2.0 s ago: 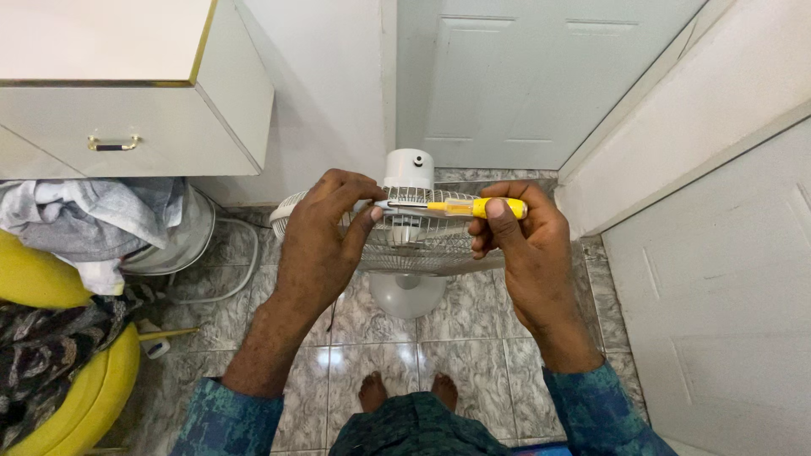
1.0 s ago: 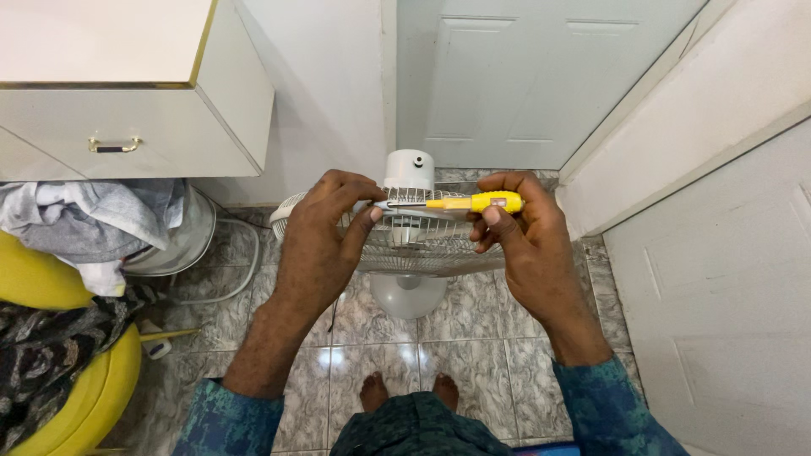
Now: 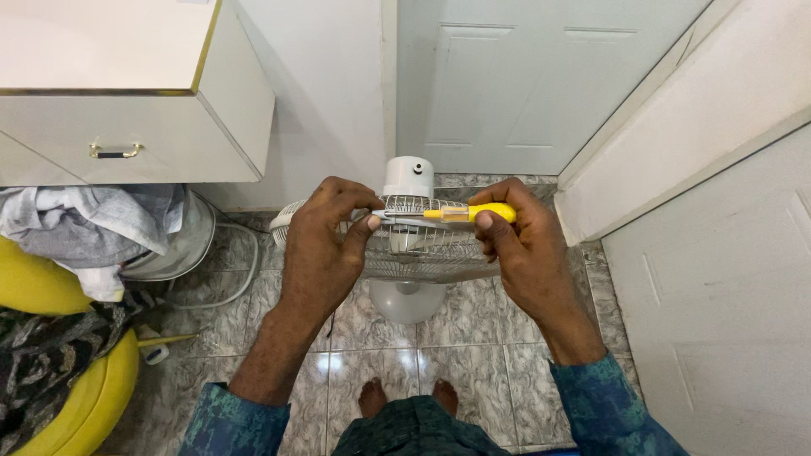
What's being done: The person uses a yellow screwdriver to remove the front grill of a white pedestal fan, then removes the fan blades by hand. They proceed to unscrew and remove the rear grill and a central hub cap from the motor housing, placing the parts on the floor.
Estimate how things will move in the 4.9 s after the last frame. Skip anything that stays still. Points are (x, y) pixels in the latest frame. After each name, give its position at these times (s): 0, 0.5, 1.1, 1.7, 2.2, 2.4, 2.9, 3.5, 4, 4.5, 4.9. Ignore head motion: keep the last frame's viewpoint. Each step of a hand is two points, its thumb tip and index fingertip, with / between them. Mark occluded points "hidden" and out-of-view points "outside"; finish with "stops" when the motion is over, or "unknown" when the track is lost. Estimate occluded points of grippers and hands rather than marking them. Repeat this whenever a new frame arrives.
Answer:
right hand: (478, 207)/(471, 209) (479, 201)/(474, 215) (469, 216)/(473, 210) (472, 206)/(479, 192) (472, 222)/(470, 192) (484, 193)/(470, 194) (488, 190)/(472, 190) (478, 209)/(484, 196) (472, 226)/(475, 194) (470, 205)/(476, 192) (468, 216)/(470, 195)

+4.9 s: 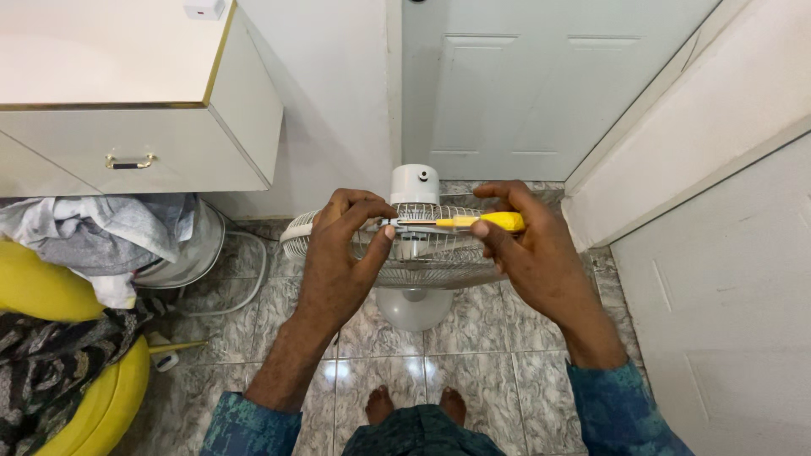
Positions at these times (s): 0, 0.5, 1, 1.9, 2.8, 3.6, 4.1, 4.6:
right hand: (475, 225)/(477, 204) (493, 201)/(477, 190) (483, 212)/(477, 198) (481, 221)/(470, 205) (474, 233)/(473, 199) (477, 219)/(477, 197) stops

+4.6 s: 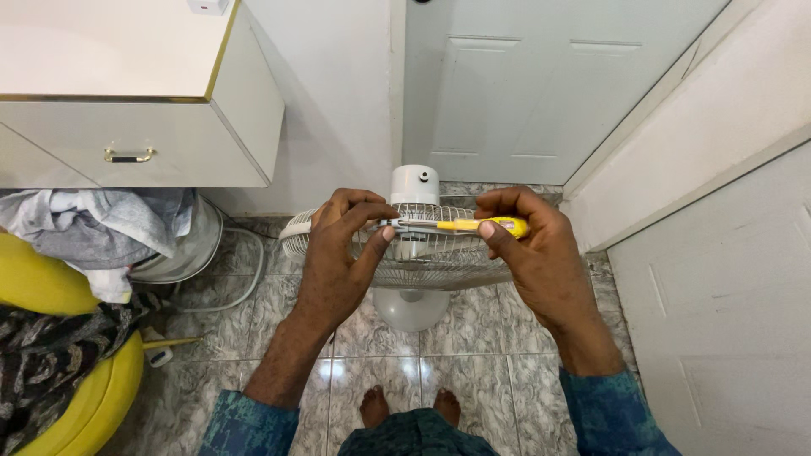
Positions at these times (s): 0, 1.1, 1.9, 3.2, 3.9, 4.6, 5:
yellow screwdriver: (468, 225) (631, 268) (564, 276) (567, 277) (598, 330) (713, 379) (736, 382)
front wire fan grill: (414, 263) (414, 263) (414, 265) (417, 273) (441, 355) (564, 399) (606, 391)
left hand: (395, 233)/(394, 218) (254, 239)/(264, 230) (265, 240)/(283, 236) (267, 255)/(290, 250) (313, 319)/(325, 304) (429, 352)/(420, 335) (486, 347)/(470, 337)
right hand: (480, 226)/(479, 207) (605, 255)/(596, 250) (560, 267)/(542, 261) (561, 269)/(542, 266) (581, 324)/(570, 311) (687, 387)/(679, 355) (714, 387)/(709, 368)

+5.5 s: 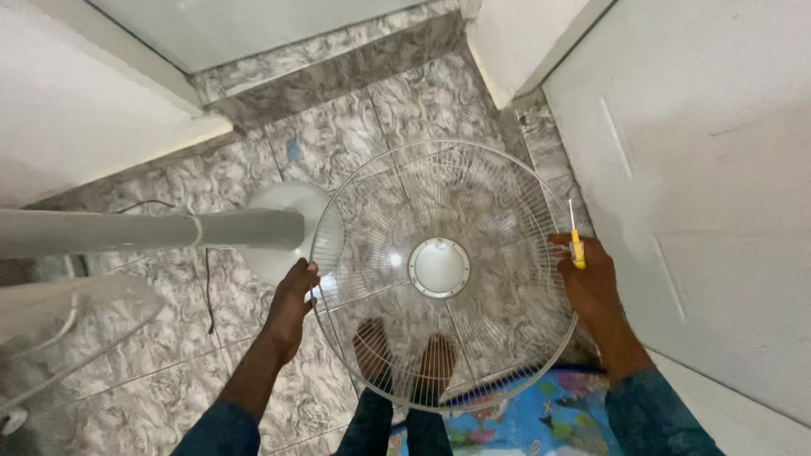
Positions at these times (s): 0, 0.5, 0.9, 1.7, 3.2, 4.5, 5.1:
yellow screwdriver: (577, 242) (519, 223) (510, 215) (492, 243) outside hidden hidden
front wire fan grill: (441, 272) (430, 237) (430, 223) (418, 226) stops
left hand: (313, 267)/(303, 261) (340, 228)/(332, 229) (352, 211)/(345, 214) (359, 232)/(346, 228) outside unknown
right hand: (564, 261)/(556, 239) (510, 237)/(502, 221) (500, 230)/(495, 215) (479, 253)/(480, 236) outside unknown

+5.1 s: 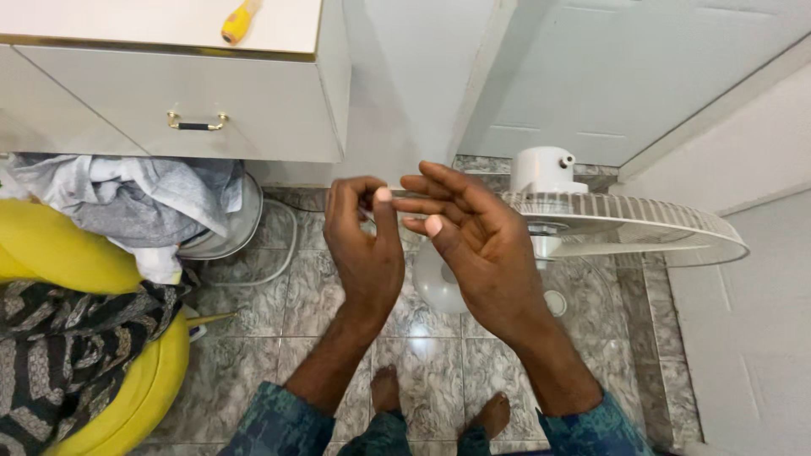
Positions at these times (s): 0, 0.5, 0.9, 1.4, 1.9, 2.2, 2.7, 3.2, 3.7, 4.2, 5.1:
white three-blade fan propeller: (544, 247) (544, 247) (561, 263) (547, 257) stops
round gray blade cap: (540, 263) (540, 263) (540, 263) (543, 270) (545, 272) (546, 272) (548, 270) (547, 270) (553, 272) stops
left hand: (385, 190)/(384, 193) (518, 310)/(527, 291) (538, 265)/(562, 242) (528, 272)/(547, 241) (529, 270)/(547, 238) (529, 266)/(550, 238) (524, 276)/(553, 238) (524, 265)/(550, 236) (532, 272)/(555, 236) (522, 276)/(553, 238) (520, 280)/(550, 238)
right hand: (429, 219)/(423, 167) (556, 300)/(545, 286) (554, 294)/(550, 287) (535, 267)/(532, 266) (535, 267)/(534, 269) (531, 268)/(538, 270) (534, 266)/(537, 270) (546, 268)/(533, 265) (536, 267)/(536, 270) (546, 265)/(524, 276) (539, 270)/(529, 270)

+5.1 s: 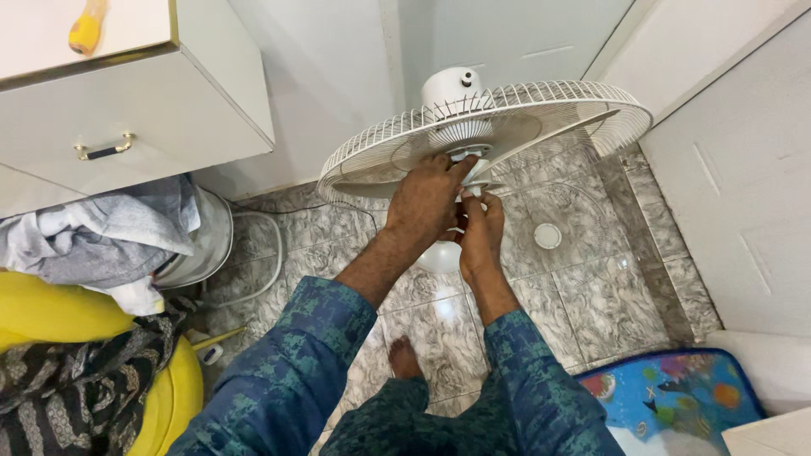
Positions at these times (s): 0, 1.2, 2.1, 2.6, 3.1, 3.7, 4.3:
white three-blade fan propeller: (474, 172) (475, 178) (549, 219) (701, 237) (754, 224) (626, 238) (576, 253)
round gray blade cap: (475, 189) (477, 194) (546, 237) (693, 250) (753, 231) (625, 243) (579, 252)
left hand: (455, 207)/(469, 156) (458, 198)/(470, 158) (531, 238)/(544, 199) (685, 248)/(692, 214) (742, 232)/(739, 208) (616, 245)/(613, 234) (561, 263)/(562, 256)
right hand: (469, 191)/(464, 196) (482, 197)/(466, 205) (549, 240)/(542, 241) (698, 252)/(688, 257) (756, 234)/(752, 245) (621, 245)/(632, 253) (574, 255)/(586, 258)

